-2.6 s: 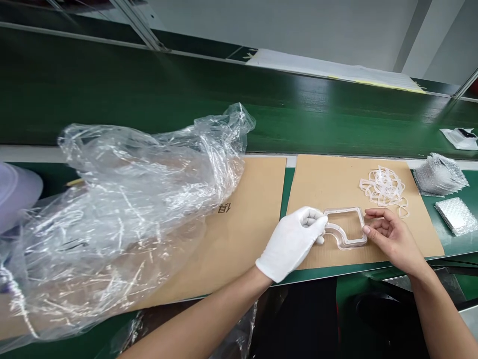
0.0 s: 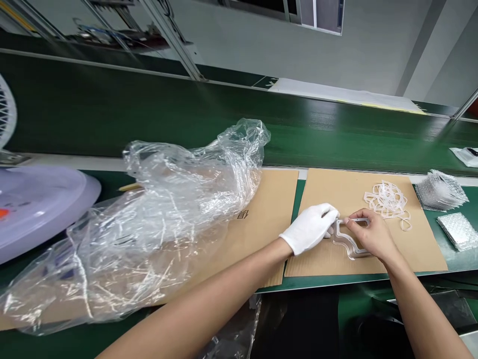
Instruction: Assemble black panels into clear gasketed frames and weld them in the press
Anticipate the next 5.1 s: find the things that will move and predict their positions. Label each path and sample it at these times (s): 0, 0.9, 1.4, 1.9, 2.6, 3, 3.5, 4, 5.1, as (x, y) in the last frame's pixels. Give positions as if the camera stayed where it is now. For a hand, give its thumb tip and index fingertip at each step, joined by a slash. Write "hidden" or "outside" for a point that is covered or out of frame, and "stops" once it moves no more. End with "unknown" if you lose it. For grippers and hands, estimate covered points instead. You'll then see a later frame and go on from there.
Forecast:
clear plastic frame with gasket: (351, 237) (351, 234) (355, 233) (355, 233) (359, 236) (359, 236) (360, 238) (363, 236) (362, 234)
left hand: (339, 213)/(337, 223) (341, 228)/(340, 220) (345, 228)/(345, 222) (347, 232)/(346, 222) (356, 243)/(351, 215) (359, 243)/(351, 214) (356, 237)/(352, 216) (351, 226)/(352, 222) (464, 252)/(449, 245)
right hand: (346, 219)/(349, 222) (348, 224)/(353, 214) (352, 237)/(356, 217) (353, 235)/(356, 218) (360, 252)/(366, 224) (365, 248)/(367, 224) (371, 246)/(374, 226) (375, 230)/(375, 217) outside

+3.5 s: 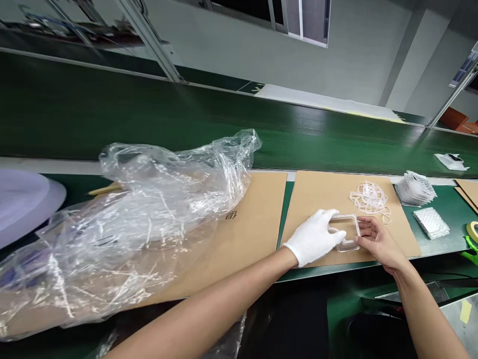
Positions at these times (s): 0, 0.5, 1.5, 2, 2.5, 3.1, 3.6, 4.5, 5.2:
black panel with silver border: (432, 221) (432, 221) (432, 221) (431, 226) (463, 240) outside outside outside outside
bubble wrap pouch: (432, 221) (432, 221) (432, 221) (431, 226) (462, 239) outside outside outside outside
left hand: (341, 230)/(338, 212) (337, 220)/(338, 218) (432, 237)/(422, 233) (430, 232)/(426, 223) (455, 243)/(441, 250) outside outside outside outside
right hand: (354, 236)/(358, 220) (358, 222)/(359, 212) (401, 346)/(391, 335) unknown

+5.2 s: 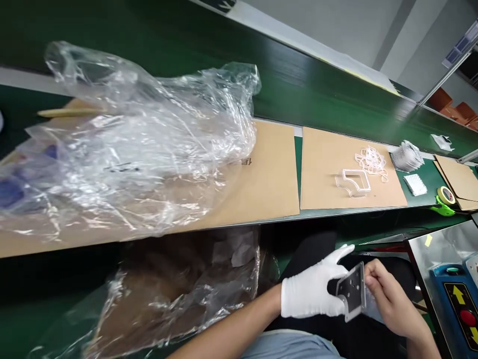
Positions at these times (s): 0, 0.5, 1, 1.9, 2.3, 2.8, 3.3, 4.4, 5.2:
black panel with silver border: (353, 291) (349, 275) (371, 257) (379, 241) (373, 244) (370, 257) (367, 270) (357, 179) (353, 183)
bubble wrap pouch: (373, 304) (332, 302) (230, 253) (360, 210) (279, 237) (239, 234) hidden hidden hidden
left hand: (344, 311)/(347, 296) (349, 293)/(338, 286) (226, 244)/(229, 247) (373, 244)/(378, 227) (263, 246)/(250, 266) (241, 226)/(238, 226) (249, 250)/(250, 249) (356, 178)/(353, 177) (358, 181)/(351, 182)
right hand: (372, 274)/(370, 286) (362, 303)/(346, 246) (376, 268)/(369, 235) (384, 261)/(374, 223) (377, 260)/(371, 229) unknown

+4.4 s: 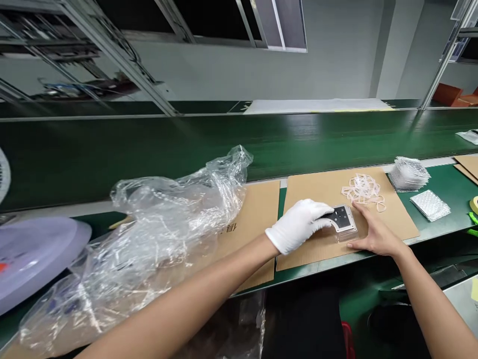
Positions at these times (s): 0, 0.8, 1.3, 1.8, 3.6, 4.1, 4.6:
clear plastic frame with gasket: (344, 228) (342, 231) (342, 232) (342, 232) (336, 218) stops
left hand: (334, 219)/(334, 216) (337, 222)/(333, 223) (338, 223)/(330, 225) (336, 225)/(330, 223) outside outside unknown
right hand: (349, 245)/(353, 202) (341, 243)/(343, 208) (341, 243)/(343, 208) (341, 242)/(343, 208) outside outside outside

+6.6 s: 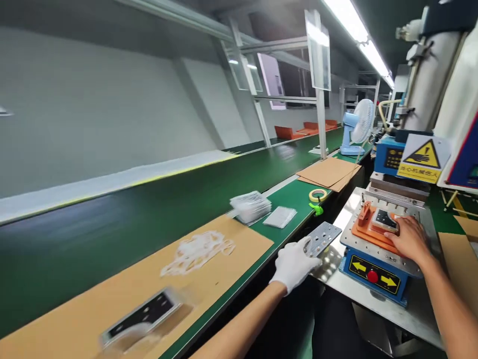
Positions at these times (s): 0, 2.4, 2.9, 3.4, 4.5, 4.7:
clear plastic frame with gasket: (146, 324) (146, 324) (146, 324) (146, 324) (146, 324) (130, 335)
black panel with silver border: (142, 316) (142, 316) (142, 316) (142, 316) (142, 316) (124, 328)
metal plate with studs: (321, 239) hidden (332, 249) stops
clear frame and black panel assembly: (386, 221) hidden outside (270, 330) (160, 218) (163, 217)
white protective bag: hidden outside outside (235, 328) (166, 224) (166, 223)

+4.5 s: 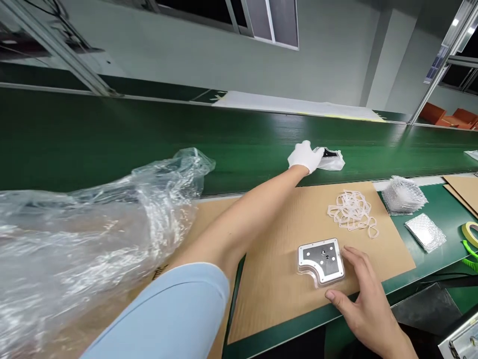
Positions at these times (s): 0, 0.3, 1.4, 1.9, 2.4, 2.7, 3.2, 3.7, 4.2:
clear plastic frame with gasket: (321, 265) (323, 269) outside outside outside outside outside hidden hidden
black panel with silver border: (323, 258) (325, 261) hidden outside outside outside outside hidden hidden
metal plate with studs: (465, 345) (465, 345) (465, 345) (470, 355) (441, 327) (455, 312) outside outside outside
left hand: (323, 151)/(312, 151) (326, 201)/(323, 203) unknown
right hand: (331, 288)/(340, 251) (318, 288)/(342, 251) unknown

